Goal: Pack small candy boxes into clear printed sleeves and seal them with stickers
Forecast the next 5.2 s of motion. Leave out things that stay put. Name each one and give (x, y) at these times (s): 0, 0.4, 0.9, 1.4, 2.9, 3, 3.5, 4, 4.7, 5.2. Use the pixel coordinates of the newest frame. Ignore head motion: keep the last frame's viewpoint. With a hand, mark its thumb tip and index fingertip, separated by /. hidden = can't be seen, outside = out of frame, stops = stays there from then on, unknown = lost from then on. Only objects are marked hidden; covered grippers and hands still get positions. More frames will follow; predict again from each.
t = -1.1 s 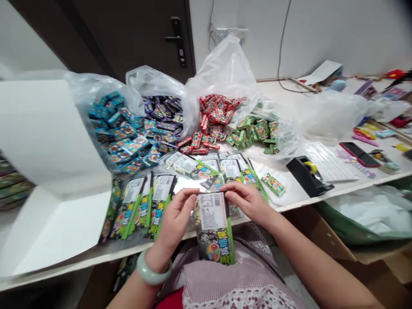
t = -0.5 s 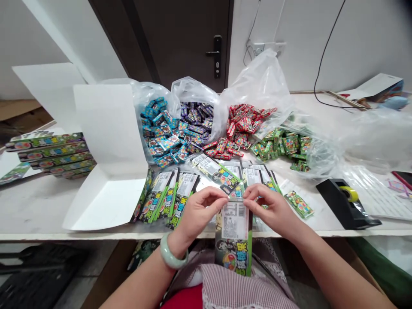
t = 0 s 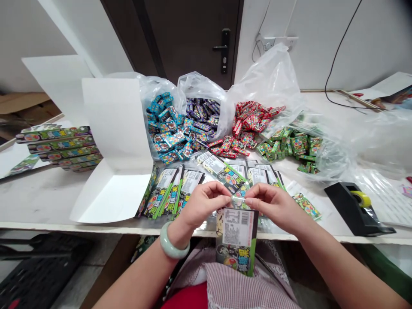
clear sleeve with black and green print: (236, 239) (235, 239) (235, 243) (240, 241) (243, 228) (244, 229) (245, 229) (238, 234) (240, 233) (216, 180)
left hand: (232, 200)/(230, 200) (229, 209)/(232, 208) (227, 217)/(229, 217) (228, 221)/(231, 218) (233, 201)/(235, 199) (234, 199)/(236, 198) (238, 203)/(239, 201) (237, 204)/(239, 206) (240, 205)/(244, 200) (196, 169)/(190, 165)
right hand: (245, 201)/(246, 204) (248, 210)/(247, 210) (249, 219)/(248, 220) (254, 224)/(253, 224) (322, 192)/(318, 190) (317, 194)/(316, 194) (304, 192)/(305, 197) (240, 198)/(245, 203) (235, 204)/(236, 204) (276, 146)/(278, 147)

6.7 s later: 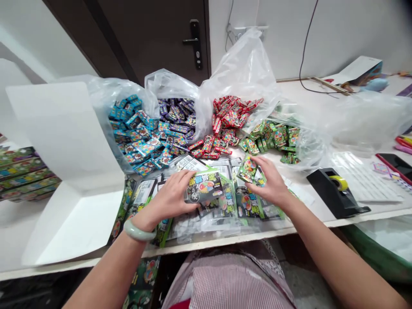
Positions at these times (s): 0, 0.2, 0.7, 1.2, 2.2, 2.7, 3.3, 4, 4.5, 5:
clear sleeve with black and green print: (201, 189) (203, 191) (204, 201) (175, 191) (173, 196) (188, 201) (185, 203) (182, 201) (168, 196) (154, 191)
small green candy box: (248, 169) (234, 177) (228, 198) hidden hidden hidden hidden hidden hidden hidden
small red candy box: hidden hidden hidden (226, 137) (231, 184) (220, 194) (217, 180) (203, 191) hidden hidden
small purple candy box: hidden hidden hidden hidden hidden hidden hidden hidden (179, 141) (199, 172)
left hand: (198, 202)/(200, 172) (197, 205)/(199, 173) (199, 219)/(200, 183) (175, 205)/(169, 173) (172, 213)/(166, 181) (183, 218)/(179, 184) (182, 224)/(181, 186) (183, 222)/(178, 185) (167, 218)/(153, 180) (160, 208)/(146, 177)
right hand: (246, 184)/(246, 159) (242, 191)/(232, 165) (235, 211)/(217, 180) (231, 144)/(228, 142) (231, 190)/(227, 168) (226, 207)/(213, 179) (218, 195)/(206, 170) (210, 208)/(200, 186) (178, 143)/(179, 138) (193, 157)/(194, 158)

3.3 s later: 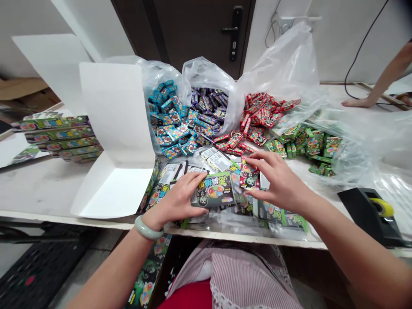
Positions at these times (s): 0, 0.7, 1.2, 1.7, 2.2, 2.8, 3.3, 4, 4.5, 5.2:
clear sleeve with black and green print: (211, 191) (209, 188) (197, 181) (184, 174) (198, 181) (209, 188) (205, 185) (183, 184) (194, 184) (198, 186)
small red candy box: (250, 174) (234, 183) hidden hidden hidden hidden hidden hidden hidden hidden
small purple candy box: hidden hidden (207, 130) (225, 163) (239, 169) (236, 183) hidden hidden hidden hidden
small blue candy box: hidden hidden hidden hidden hidden hidden hidden (179, 132) (255, 167) (245, 183)
left hand: (206, 209)/(209, 174) (207, 207)/(208, 172) (192, 201)/(186, 162) (186, 190)/(179, 158) (195, 199)/(193, 165) (203, 207)/(206, 172) (201, 205)/(196, 168) (182, 207)/(171, 168) (191, 199)/(187, 167) (196, 202)/(194, 171)
right hand: (248, 189)/(241, 162) (238, 201)/(232, 178) (207, 132)/(208, 127) (222, 148)/(220, 149) (236, 184)/(234, 164) (240, 197)/(228, 173) (229, 173)/(221, 163) (182, 141)/(180, 127) (255, 152)/(244, 158) (244, 198)/(244, 173)

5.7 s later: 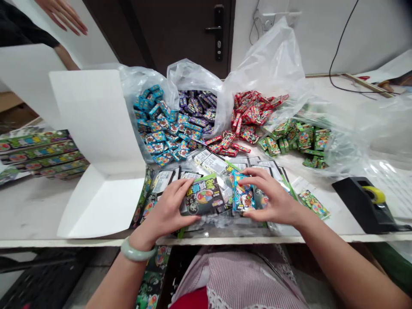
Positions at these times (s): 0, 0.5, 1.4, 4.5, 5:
clear sleeve with black and green print: (201, 197) (209, 198) (212, 200) (232, 218) (234, 212)
small blue candy box: (243, 194) (238, 195) (231, 193) hidden hidden
left hand: (197, 215)/(194, 179) (204, 219)/(204, 181) (205, 218)/(201, 183) (225, 206)/(222, 203) (237, 218)/(230, 207)
right hand: (245, 209)/(238, 184) (240, 210)/(230, 189) (236, 211)/(230, 183) (248, 210)/(251, 209) unknown

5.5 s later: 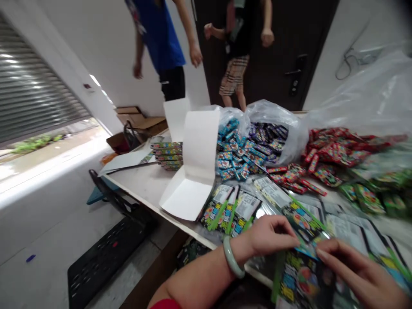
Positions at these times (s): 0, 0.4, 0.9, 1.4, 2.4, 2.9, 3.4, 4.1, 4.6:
clear sleeve with black and green print: (303, 279) (305, 285) (305, 287) (310, 288) (316, 280) (327, 290) (309, 282) (273, 259) (194, 183)
left hand: (307, 251)/(293, 244) (293, 241)/(294, 245) (292, 241)/(294, 249) (288, 251)/(295, 246) (288, 237)/(288, 233) (303, 251)/(304, 248) (307, 255)/(302, 249) (252, 255)/(257, 245) (194, 189)/(199, 184)

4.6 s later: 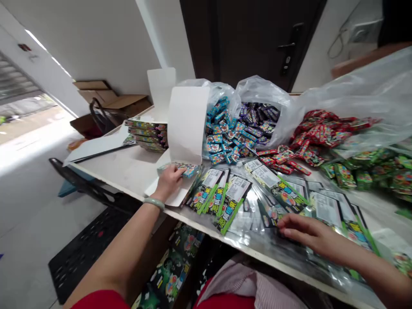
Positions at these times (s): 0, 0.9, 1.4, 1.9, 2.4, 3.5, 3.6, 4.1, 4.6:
clear sleeve with black and green print: (277, 186) (269, 182) (282, 199) (278, 207) (282, 214) (290, 198) (288, 196) (289, 204) (297, 255)
left hand: (182, 176)/(187, 171) (250, 160)/(250, 155) (256, 157)/(260, 157) (281, 189)/(283, 192) (286, 198)/(290, 205) (286, 187)/(286, 182) (291, 188)/(287, 184) (285, 216)/(280, 195) (295, 230)/(273, 187)
right hand: (281, 229)/(277, 232) (266, 185)/(270, 167) (285, 182)/(291, 185) (323, 191)/(322, 179) (312, 198)/(311, 190) (295, 212)/(288, 192) (297, 207)/(291, 198) (301, 214)/(298, 211) (321, 247)/(326, 220)

